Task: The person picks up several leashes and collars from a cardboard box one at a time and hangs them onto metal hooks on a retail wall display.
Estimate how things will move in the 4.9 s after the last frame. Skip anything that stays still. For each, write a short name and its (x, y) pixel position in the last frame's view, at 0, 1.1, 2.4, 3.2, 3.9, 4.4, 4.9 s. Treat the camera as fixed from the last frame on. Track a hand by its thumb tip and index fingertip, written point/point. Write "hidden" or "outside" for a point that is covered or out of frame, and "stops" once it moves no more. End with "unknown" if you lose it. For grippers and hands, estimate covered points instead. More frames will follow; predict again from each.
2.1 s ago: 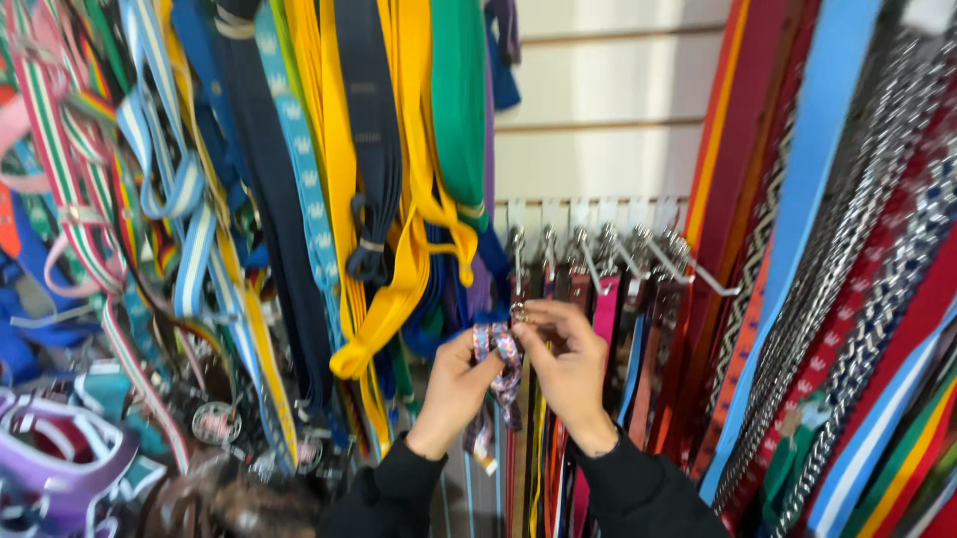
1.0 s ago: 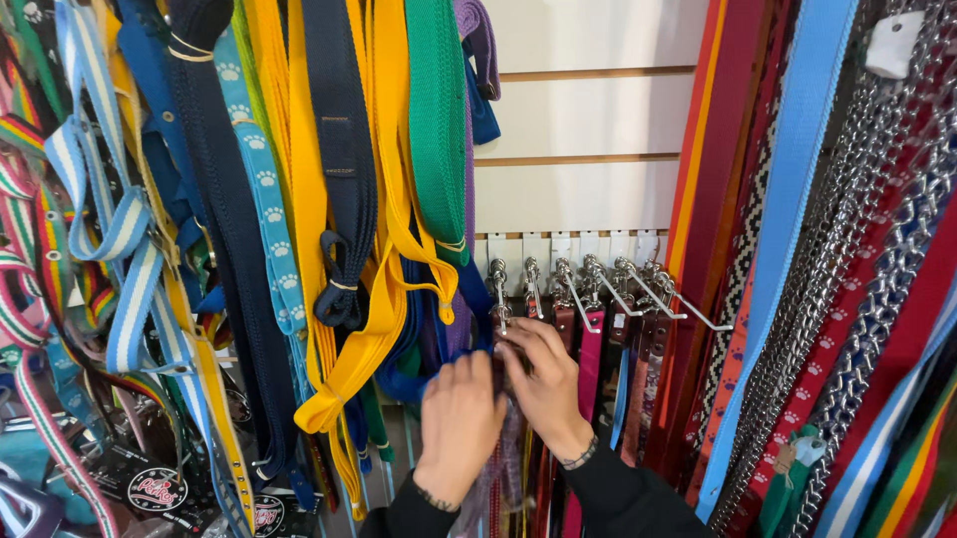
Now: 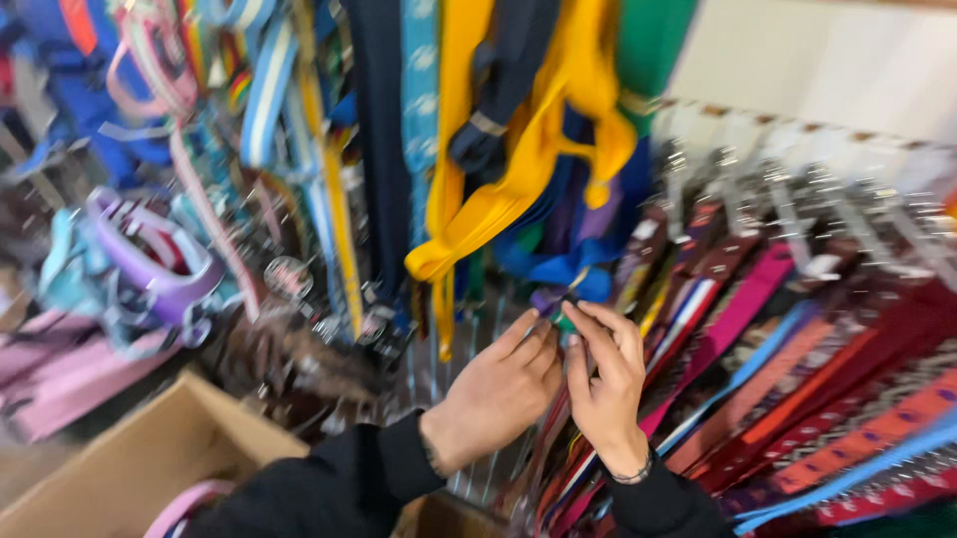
black leash: hidden outside outside (205, 503) (203, 515) outside (243, 531)
left hand: (549, 379)/(561, 350) outside outside outside outside outside outside
right hand: (578, 338)/(569, 305) outside outside (226, 534)/(207, 525) (196, 485)/(171, 524) outside outside

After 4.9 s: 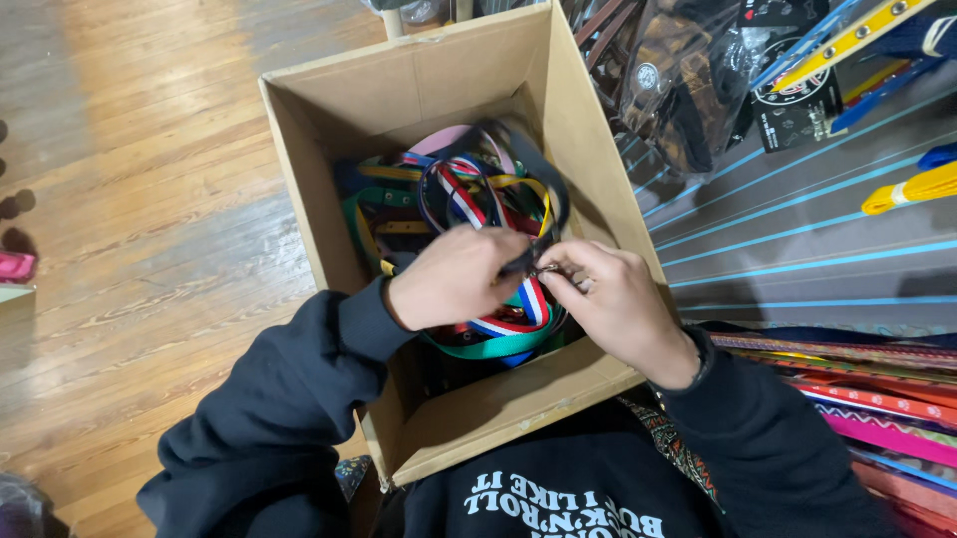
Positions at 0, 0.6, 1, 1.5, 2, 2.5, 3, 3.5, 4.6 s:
black leash: (538, 209) (566, 238) (594, 262) (736, 346) outside outside hidden outside outside
left hand: (521, 276)/(511, 269) (562, 324)/(555, 315) (593, 341)/(592, 343) (706, 379)/(683, 367) (947, 510)/(914, 493) outside outside outside outside
right hand: (547, 272)/(543, 263) (579, 304)/(588, 284) (603, 327)/(620, 306) (728, 373)/(759, 357) outside outside unknown

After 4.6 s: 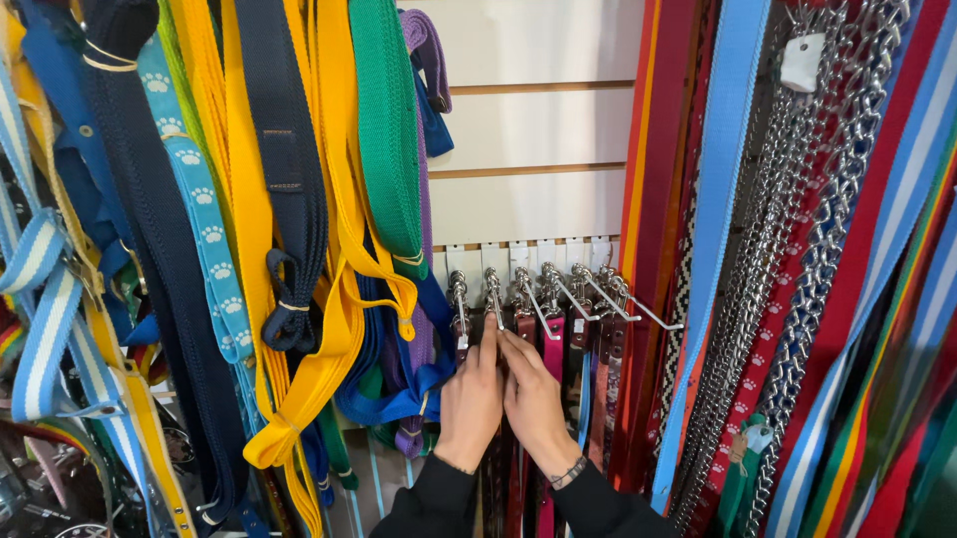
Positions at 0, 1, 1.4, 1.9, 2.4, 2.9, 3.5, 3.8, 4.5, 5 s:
black leash: (495, 433) (470, 463) stops
left hand: (494, 368)/(490, 316) outside outside outside outside outside outside outside outside outside
right hand: (509, 368)/(500, 334) outside outside outside outside outside outside outside outside outside

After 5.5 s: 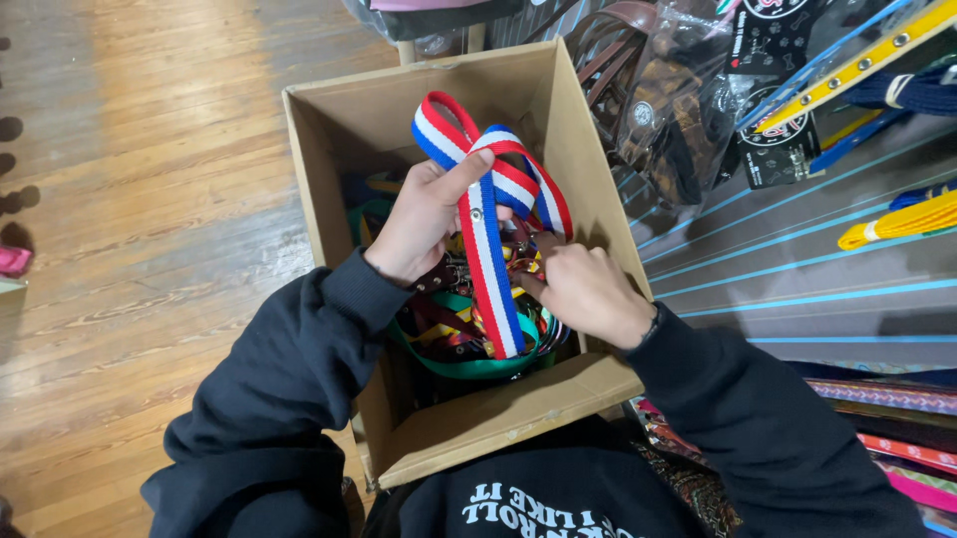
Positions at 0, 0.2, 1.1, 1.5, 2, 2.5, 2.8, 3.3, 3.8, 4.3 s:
red, white and blue striped leash: (481, 194) (480, 196) (552, 240) (587, 272) (602, 314) (793, 394) outside outside outside outside
left hand: (495, 155)/(502, 167) (489, 147)/(499, 169) (554, 266)/(524, 248) (602, 354)/(608, 281) (640, 380)/(647, 343) (839, 482)/(874, 444) outside outside outside outside
right hand: (511, 275)/(541, 276) (512, 268)/(533, 221) (615, 299)/(615, 288) (619, 308)/(619, 296) (680, 352)/(695, 322) (878, 458)/(928, 441) outside outside unknown

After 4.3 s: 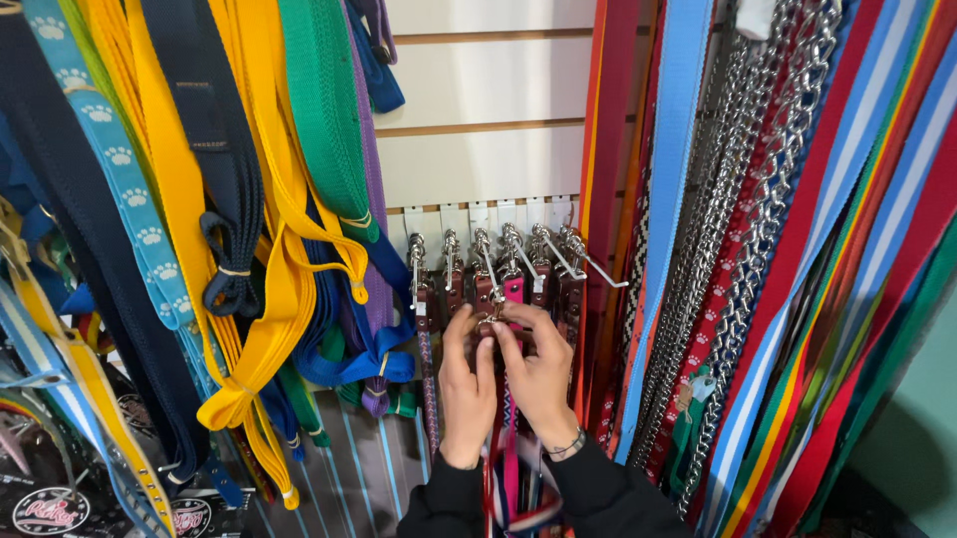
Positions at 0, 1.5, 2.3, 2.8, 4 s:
red, white and blue striped leash: (501, 463) (488, 446) (453, 427) (453, 427) hidden
left hand: (482, 343)/(466, 310) (481, 346)/(479, 301) outside outside outside
right hand: (500, 326)/(505, 309) (499, 358)/(487, 309) outside outside outside

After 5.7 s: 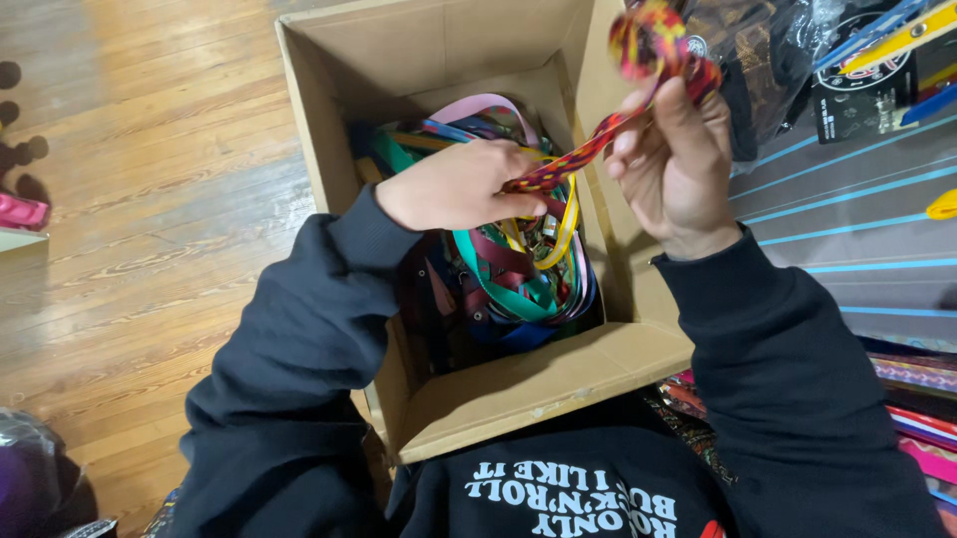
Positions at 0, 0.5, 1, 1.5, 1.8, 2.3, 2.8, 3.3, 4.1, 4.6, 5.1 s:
red, yellow and purple patterned leash: (621, 112) (608, 97) (490, 100) (599, 99) (553, 113) (521, 155) (525, 176) (575, 210) outside outside hidden
left hand: (545, 209)/(522, 194) (549, 197)/(531, 207) (527, 80)/(557, 111) (554, 204)/(552, 185) (520, 110)/(527, 141) (557, 186)/(551, 172) (586, 264)/(586, 248) (612, 325)/(616, 297) outside outside outside
right hand: (670, 92)/(637, 106) (678, 86)/(641, 90) (516, 207)/(509, 200) (601, 135)/(587, 135) (590, 128)/(580, 116) (571, 176)/(579, 166) (603, 244)/(597, 231) (644, 295)/(669, 278) outside outside unknown

